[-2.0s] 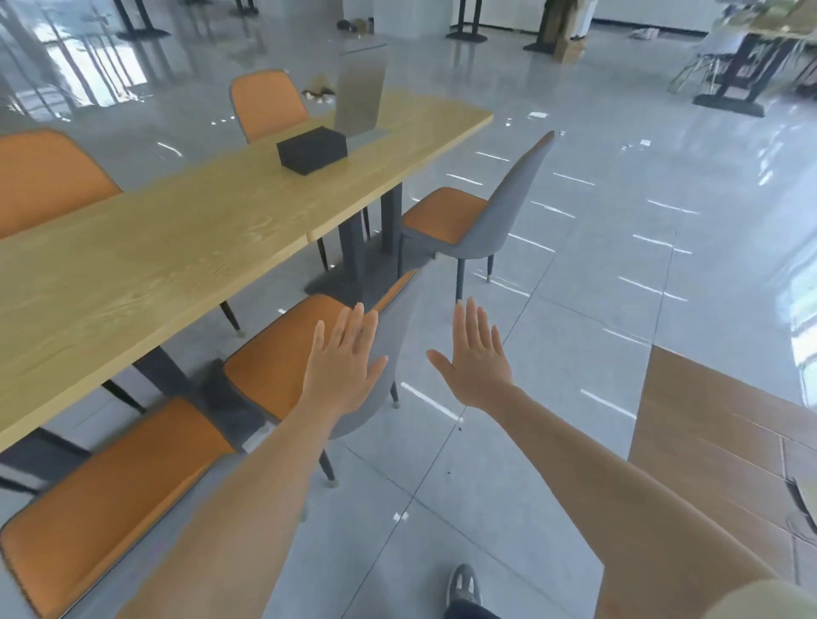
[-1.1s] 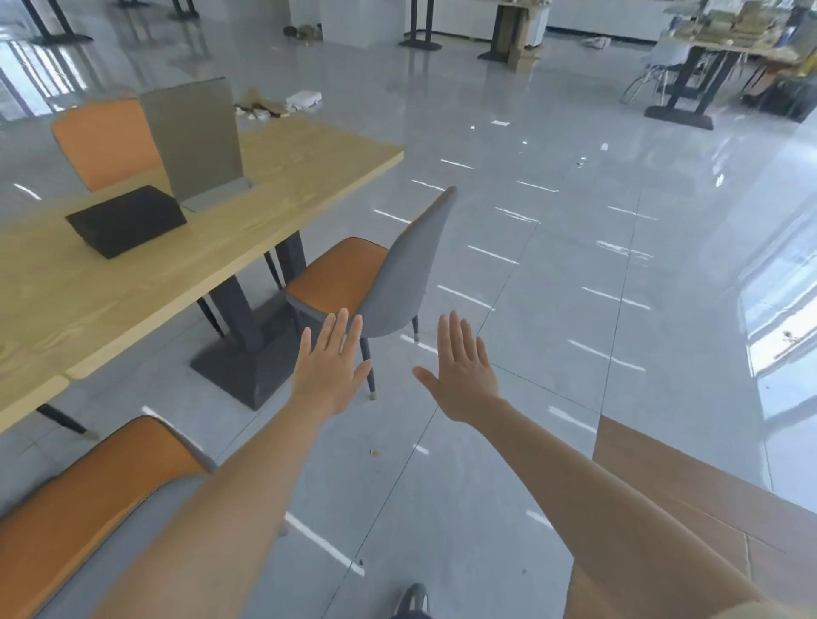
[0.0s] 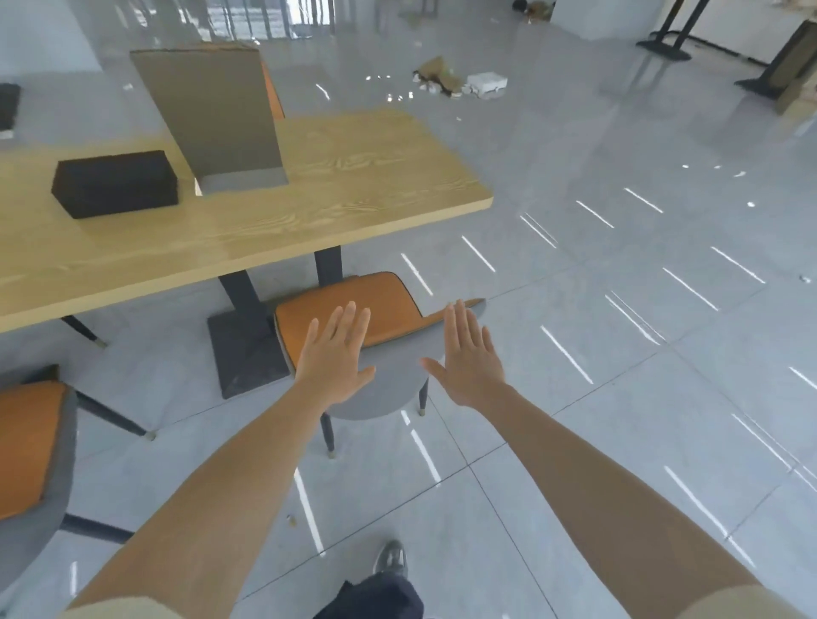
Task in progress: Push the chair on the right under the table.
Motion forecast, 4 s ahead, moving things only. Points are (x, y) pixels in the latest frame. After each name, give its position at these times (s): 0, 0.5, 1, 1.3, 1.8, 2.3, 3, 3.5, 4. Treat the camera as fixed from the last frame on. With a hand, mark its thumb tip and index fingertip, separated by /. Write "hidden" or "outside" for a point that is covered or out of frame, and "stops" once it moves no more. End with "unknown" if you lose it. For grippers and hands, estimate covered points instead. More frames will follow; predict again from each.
orange and gray chair: (377, 332) (358, 344) (359, 347) (346, 359) (334, 360) (325, 356) stops
left hand: (375, 360)/(363, 303) (374, 365)/(374, 324) (369, 365)/(372, 351) (357, 387)/(361, 369) (324, 384)/(336, 361) (289, 380)/(305, 356) (296, 380)/(303, 356) (266, 402)/(238, 370) outside
right hand: (423, 353)/(452, 302) (444, 335)/(439, 281) (455, 329)/(430, 316) (442, 338)/(417, 326) (418, 341)/(396, 327) (394, 352)/(371, 333) (395, 350)/(374, 330) (334, 371)/(313, 323) (15, 515)/outside

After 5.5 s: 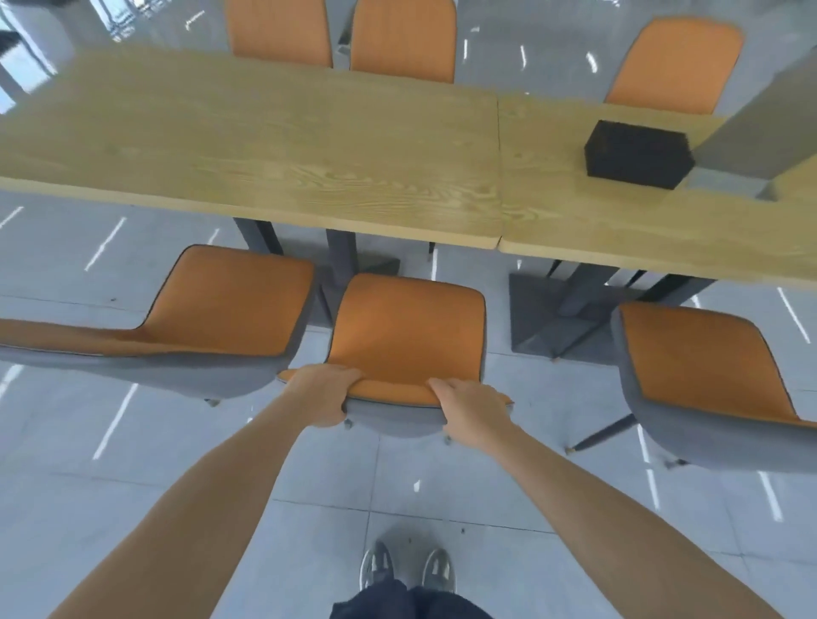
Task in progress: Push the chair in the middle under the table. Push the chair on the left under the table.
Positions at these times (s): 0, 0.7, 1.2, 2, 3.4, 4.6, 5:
orange and gray chair: (406, 355) (425, 363) (453, 359) (476, 339) (489, 340) stops
left hand: (346, 401)/(364, 377) (402, 430)/(422, 391) (443, 413)/(463, 379) (490, 376)/(505, 347) (240, 393)/(240, 326) outside/(7, 334) outside/(44, 320)
right hand: (453, 413)/(427, 379) (501, 434)/(490, 417) (540, 425)/(525, 406) (579, 382)/(565, 357) (323, 401)/(338, 318) (88, 367)/(92, 330) (116, 354)/(108, 340)

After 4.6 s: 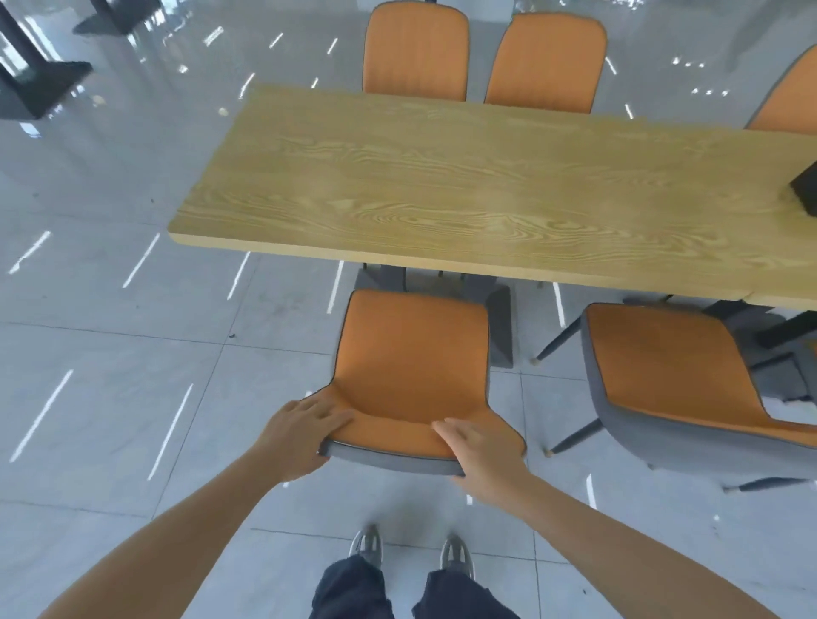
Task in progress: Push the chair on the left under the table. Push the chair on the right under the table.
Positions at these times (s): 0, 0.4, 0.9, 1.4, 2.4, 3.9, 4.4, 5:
orange and gray chair: (411, 380) (409, 380) (408, 378) (421, 389) (434, 379) hidden hidden hidden
left hand: (310, 486)/(345, 427) (328, 435)/(363, 407) (326, 435)/(367, 410) (359, 458)/(397, 429) (370, 447)/(397, 417) outside (17, 55)/(10, 19) outside
right hand: (452, 467)/(434, 421) (471, 450)/(443, 429) (479, 454)/(449, 441) (515, 463)/(478, 452) (499, 477)/(481, 440) outside/(49, 122) (75, 77)/(100, 48) (209, 5)/outside

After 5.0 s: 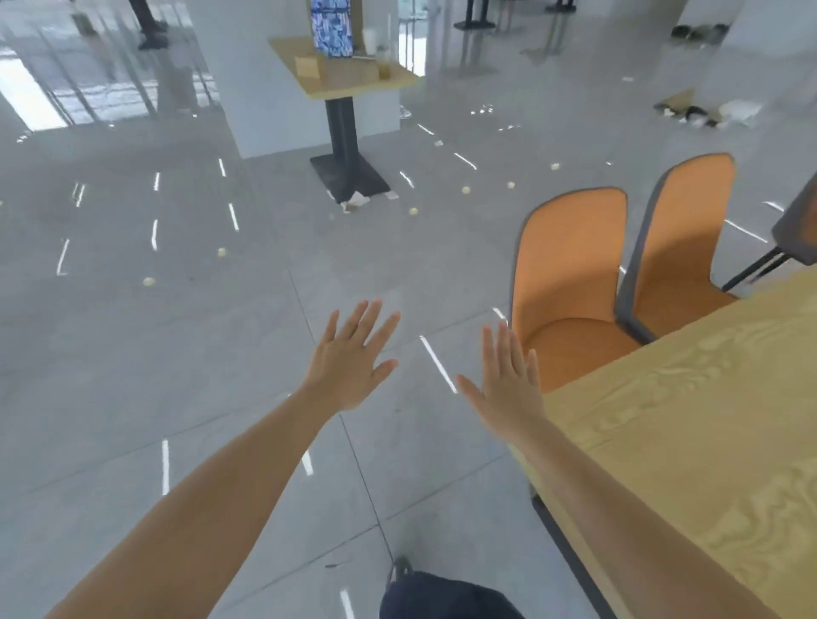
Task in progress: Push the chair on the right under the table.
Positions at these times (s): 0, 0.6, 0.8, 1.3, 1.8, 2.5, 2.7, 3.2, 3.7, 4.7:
orange and gray chair: (683, 255) (683, 255) (683, 255) (683, 255) (683, 255) (683, 255) (683, 255) (683, 255) (683, 255) (701, 276)
left hand: (396, 351)/(394, 302) (471, 183)/(484, 169) (511, 163)/(531, 150) (606, 170)/(633, 168) (623, 160)/(653, 183) (622, 173)/(655, 172) (642, 160)/(677, 155) (684, 139)/(722, 132) (699, 168)/(737, 165) (722, 165)/(717, 175)
right hand: (457, 369)/(488, 321) (509, 210)/(548, 195) (531, 183)/(571, 171) (611, 178)/(652, 178) (608, 189)/(635, 195) (604, 177)/(627, 186) (622, 163)/(649, 169) (673, 142)/(702, 145) (683, 166)/(716, 170) (673, 185)/(690, 190)

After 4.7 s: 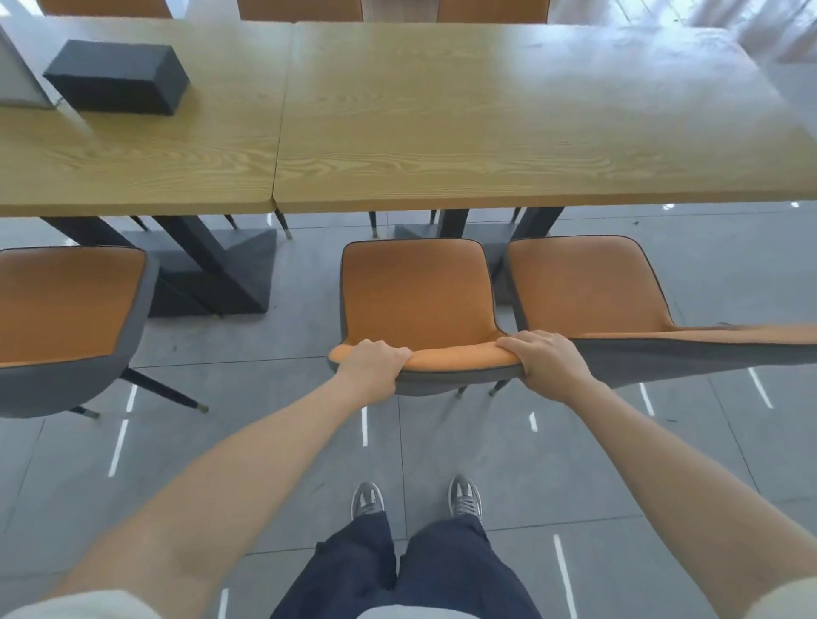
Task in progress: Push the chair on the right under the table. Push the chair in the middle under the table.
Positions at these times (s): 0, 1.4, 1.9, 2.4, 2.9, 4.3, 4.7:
orange and gray chair: (421, 315) (303, 304) stops
orange and gray chair: (597, 309) (597, 309) (597, 309) (597, 309) (597, 309) (547, 317) (518, 308)
left hand: (382, 363)/(398, 357) (169, 356)/(202, 342) (191, 353)/(203, 318) (404, 318)/(408, 259) (716, 339)/(710, 272) (659, 368)/(678, 357) (609, 347)/(634, 332)
right hand: (521, 362)/(495, 340) (312, 336)/(295, 326) (281, 355)/(285, 319) (445, 320)/(469, 265) (721, 313)/(759, 251) (783, 359)/(740, 338) (733, 337)/(692, 320)

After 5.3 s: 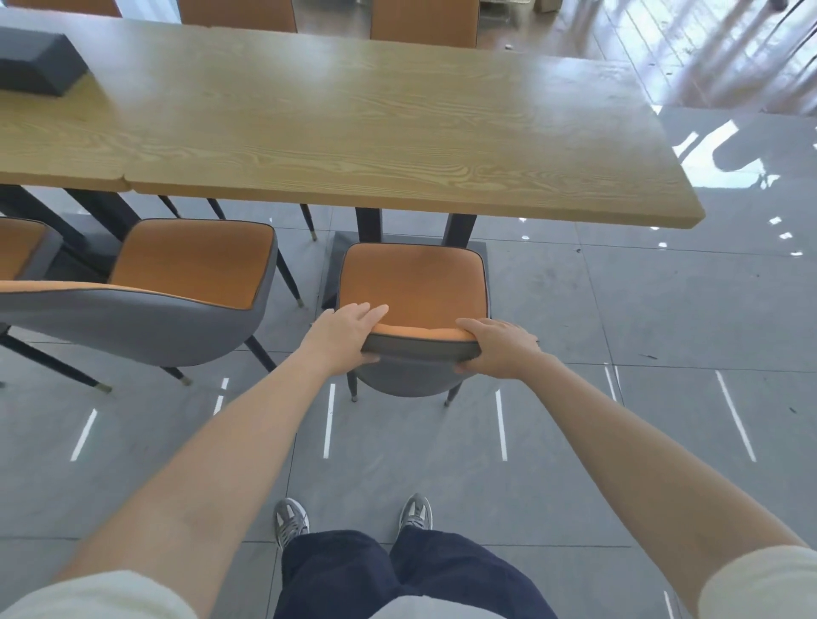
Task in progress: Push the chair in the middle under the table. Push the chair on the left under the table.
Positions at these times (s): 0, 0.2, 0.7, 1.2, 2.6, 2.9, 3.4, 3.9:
orange and gray chair: (411, 314) (425, 296) stops
orange and gray chair: (19, 253) (19, 253) (19, 253) (19, 253) (19, 253) outside outside (3, 290)
left hand: (378, 351)/(384, 301) (347, 337)/(344, 291) (89, 302)/(61, 245) outside outside outside outside outside
right hand: (456, 361)/(455, 319) (408, 317)/(421, 272) (169, 291)/(190, 226) outside outside outside outside outside

